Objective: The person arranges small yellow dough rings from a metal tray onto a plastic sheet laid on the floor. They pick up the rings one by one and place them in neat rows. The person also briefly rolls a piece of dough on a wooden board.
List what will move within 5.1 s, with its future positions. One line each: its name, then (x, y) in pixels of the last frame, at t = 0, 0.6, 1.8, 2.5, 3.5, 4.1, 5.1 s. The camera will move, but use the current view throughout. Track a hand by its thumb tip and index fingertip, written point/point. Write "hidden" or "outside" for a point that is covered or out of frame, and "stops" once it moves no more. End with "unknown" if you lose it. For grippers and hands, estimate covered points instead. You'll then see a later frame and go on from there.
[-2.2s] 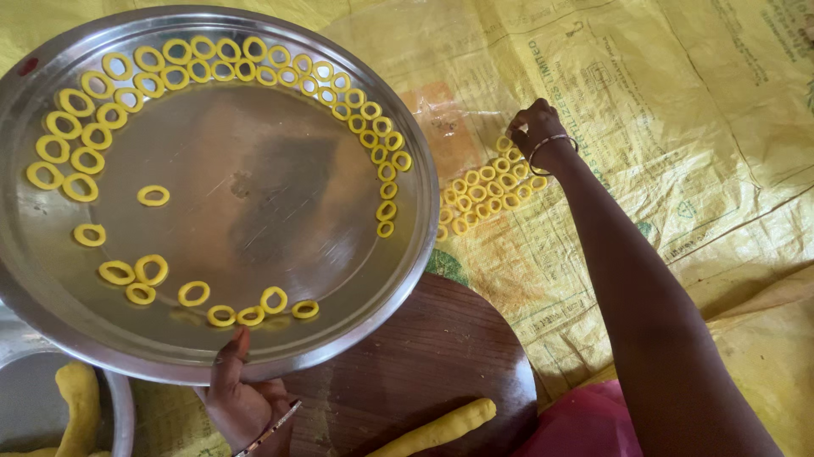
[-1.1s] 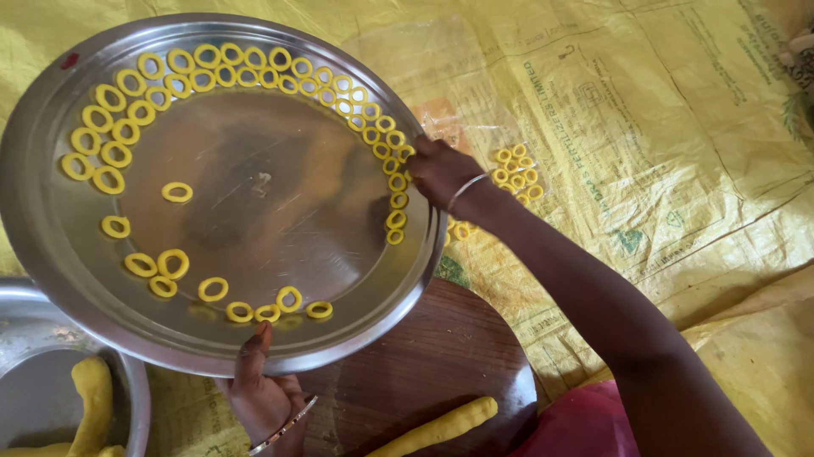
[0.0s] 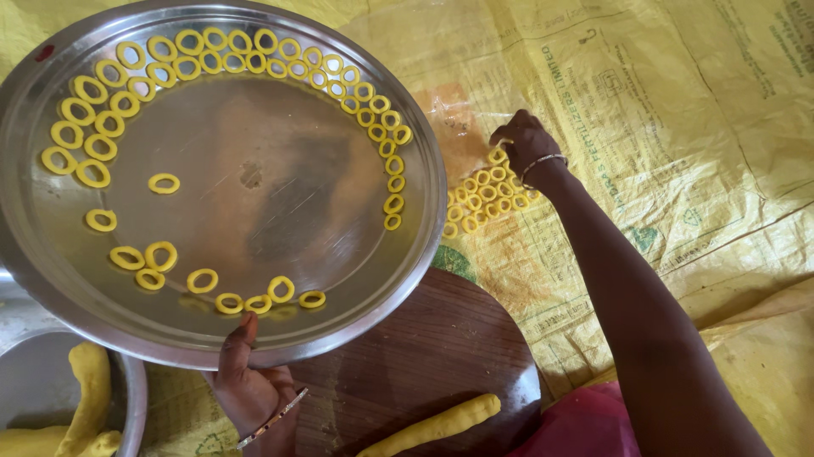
round steel tray: (219, 185) (211, 182) (218, 185) (215, 185) (225, 176) (190, 188) (197, 184)
yellow dough ring: (392, 222) (392, 222) (483, 160) hidden hidden hidden hidden
yellow dough ring: (393, 203) (393, 203) (393, 203) (393, 203) (396, 206) (469, 160) hidden
left hand: (245, 327)/(210, 303) (242, 328)/(218, 304) (242, 329)/(214, 307) (239, 323)/(225, 303) (256, 319)/(229, 299) (226, 329)/(190, 311) (242, 327)/(201, 309)
right hand: (506, 147)/(496, 143) (443, 165)/(430, 159) (492, 153)/(487, 149) (483, 146)/(476, 137) (404, 214)/(400, 205) (477, 156)/(477, 151) (396, 189)/(387, 182)

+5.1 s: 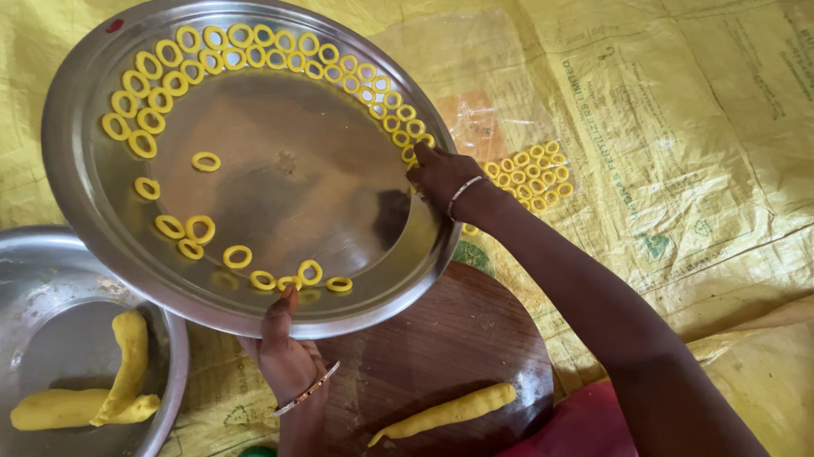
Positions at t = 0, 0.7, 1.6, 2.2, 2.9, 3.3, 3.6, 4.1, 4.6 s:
round steel tray: (251, 168) (233, 177) (247, 169) (212, 174) (215, 176) (225, 171) (240, 168) (247, 168) (195, 183)
yellow dough ring: (417, 188) (483, 177) hidden hidden hidden hidden hidden hidden hidden
yellow dough ring: (423, 157) (423, 157) (410, 168) (480, 176) (470, 182) hidden hidden hidden hidden
yellow dough ring: (410, 154) (410, 154) (410, 154) (410, 154) (410, 154) (410, 154) (410, 154) (387, 138) (468, 159)
left hand: (282, 301)/(244, 284) (259, 303)/(226, 292) (278, 300)/(240, 283) (241, 305)/(212, 294) (241, 307)/(205, 294) (257, 304)/(224, 291) (270, 300)/(245, 286) (273, 300)/(241, 285) (236, 308)/(192, 297)
right hand: (424, 187)/(416, 180) (487, 170)/(484, 164) (420, 185)/(413, 168) (484, 163)/(486, 162) (478, 169)/(472, 169) (424, 154)/(410, 143) (418, 155)/(395, 141) (410, 166)/(402, 158) (468, 157)/(473, 156)

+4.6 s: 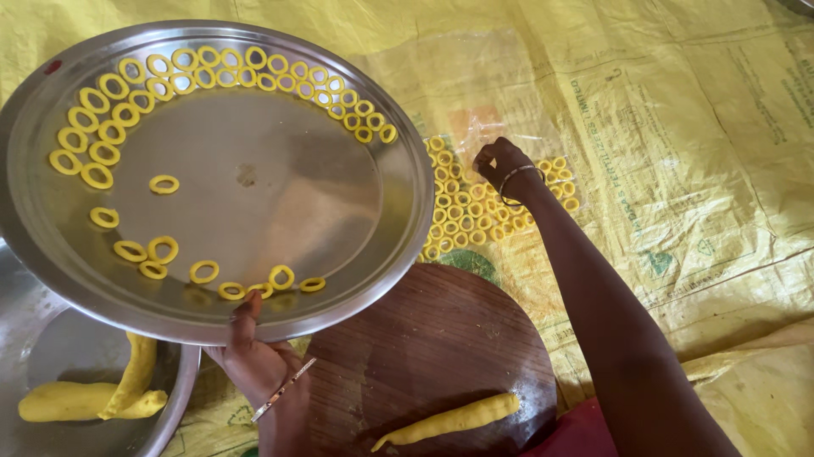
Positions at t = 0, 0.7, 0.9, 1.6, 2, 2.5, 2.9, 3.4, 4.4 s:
round steel tray: (214, 182) (231, 180) (243, 177) (242, 178) (247, 179) (250, 178) (269, 171) (254, 174) (284, 169)
yellow dough ring: (387, 133) (387, 133) (413, 141) (493, 174) (493, 177) hidden hidden hidden hidden
yellow dough ring: (364, 135) (364, 135) (364, 135) (364, 135) (364, 135) (364, 135) (408, 153) (513, 165) hidden
yellow dough ring: (352, 122) (352, 122) (352, 122) (352, 122) (352, 122) (352, 122) (352, 122) (352, 122) (423, 137)
left hand: (247, 305)/(204, 293) (260, 300)/(220, 289) (270, 303)/(234, 291) (268, 303)/(225, 287) (271, 302)/(226, 287) (273, 298)/(235, 284) (287, 300)/(249, 281) (275, 302)/(231, 279) (286, 306)/(282, 289)
right hand: (475, 166)/(480, 165) (474, 148)/(470, 146) (429, 160)/(421, 139) (489, 169)/(493, 165) (490, 175)/(489, 170) (462, 148)/(460, 140) (429, 159)/(415, 150) (505, 164)/(503, 163) (433, 143)/(425, 135)

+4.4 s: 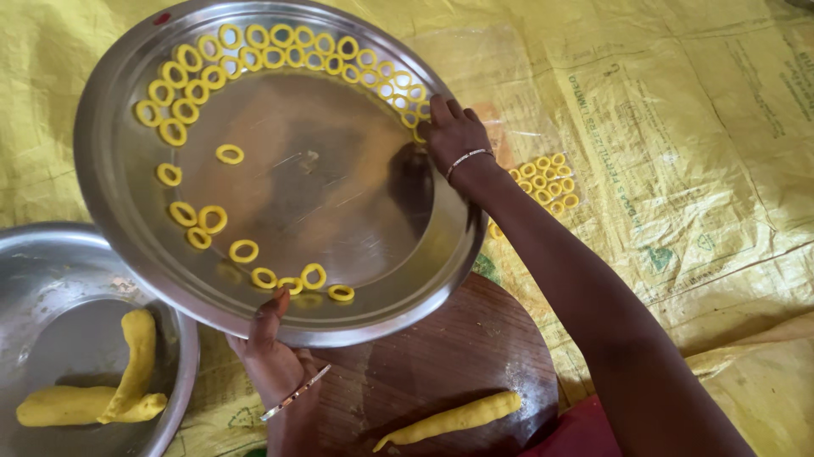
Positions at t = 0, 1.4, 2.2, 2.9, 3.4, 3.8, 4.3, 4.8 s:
round steel tray: (280, 169) (292, 171) (292, 172) (300, 171) (326, 175) (312, 177) (313, 178) (318, 183)
yellow dough ring: (410, 119) (410, 119) (535, 161) hidden hidden hidden hidden hidden
yellow dough ring: (398, 103) (398, 103) (398, 103) (398, 103) (450, 131) (552, 129) (543, 153) hidden
left hand: (284, 307)/(280, 290) (291, 310)/(285, 290) (281, 301)/(262, 281) (298, 311)/(295, 291) (302, 301)/(297, 286) (296, 299)/(292, 290) (305, 317)/(303, 294) (304, 312)/(304, 294)
right hand: (431, 141)/(422, 134) (462, 142)/(453, 128) (529, 157)/(529, 156) (515, 131)/(507, 122) (449, 143)/(446, 132) (529, 131)/(535, 133) (534, 156)/(536, 151) (526, 137)/(518, 125)

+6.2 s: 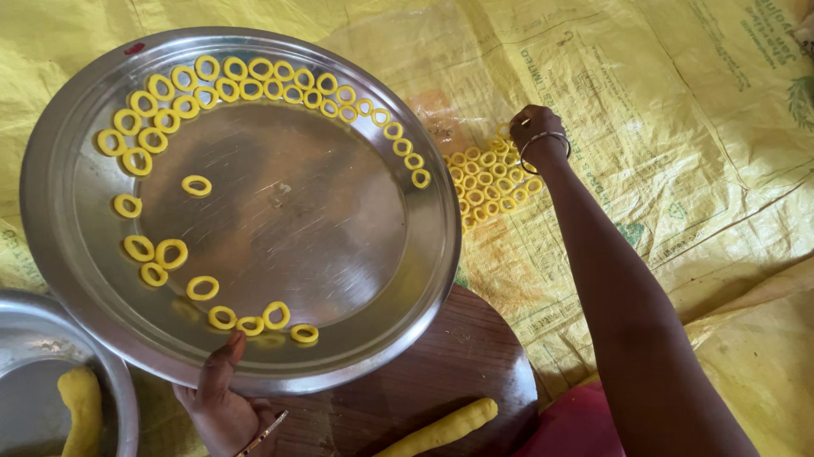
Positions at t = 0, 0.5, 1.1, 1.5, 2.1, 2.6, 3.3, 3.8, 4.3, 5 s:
round steel tray: (240, 211) (241, 210) (240, 209) (240, 210) (243, 209) (242, 209) (242, 211) (250, 207) (282, 197) (278, 209)
yellow dough ring: (347, 113) (347, 113) (347, 113) (347, 113) (347, 113) (347, 113) (347, 113) (347, 113) (378, 106) (537, 127)
left hand: (229, 351)/(225, 335) (232, 345)/(226, 328) (241, 349)/(236, 331) (241, 348)/(240, 333) (249, 347)/(238, 326) (232, 343)/(216, 325) (232, 346)/(213, 324) (253, 369)/(246, 330) (268, 352)/(263, 336) (266, 350)/(261, 335)
right hand: (514, 126)/(513, 126) (507, 122)/(505, 123) (516, 114)/(508, 120) (499, 138)/(501, 137) (489, 137)/(490, 135) (504, 132)/(499, 132) (506, 122)/(500, 119) (500, 116)/(494, 107) (405, 111)/(392, 98) (528, 115)/(531, 115)

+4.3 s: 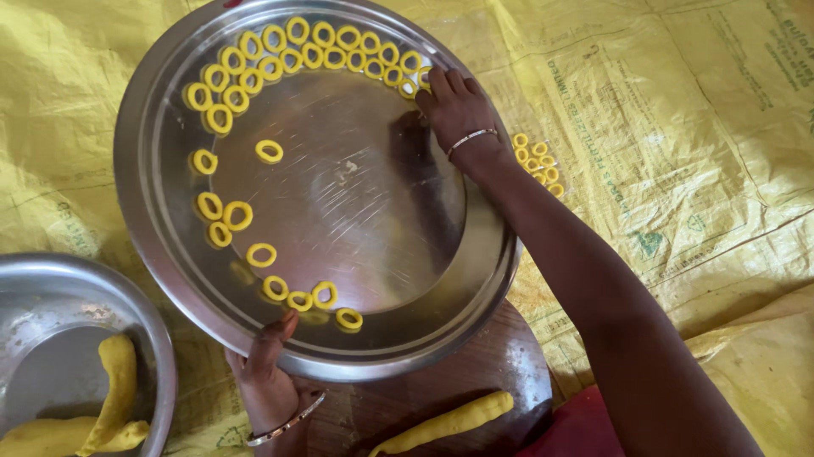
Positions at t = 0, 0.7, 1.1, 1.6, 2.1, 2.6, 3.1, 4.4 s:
round steel tray: (318, 184) (312, 197) (313, 199) (323, 198) (353, 204) (334, 204) (337, 204) (297, 142)
yellow dough ring: (422, 99) (559, 133) (549, 137) hidden hidden hidden hidden hidden
yellow dough ring: (407, 88) (407, 88) (407, 88) (407, 88) (461, 114) (546, 119) (545, 123) hidden
left hand: (297, 330)/(293, 314) (293, 330)/(290, 314) (291, 327)/(285, 313) (301, 329)/(298, 306) (293, 321)/(289, 307) (303, 339)/(295, 315) (299, 331)/(292, 314) (329, 311)/(274, 286)
right hand: (435, 111)/(424, 99) (550, 122)/(553, 123) (544, 132)/(547, 131) (541, 107)/(539, 105) (456, 133)/(446, 116) (539, 116)/(541, 115) (539, 121)/(543, 120) (523, 209)/(510, 205)

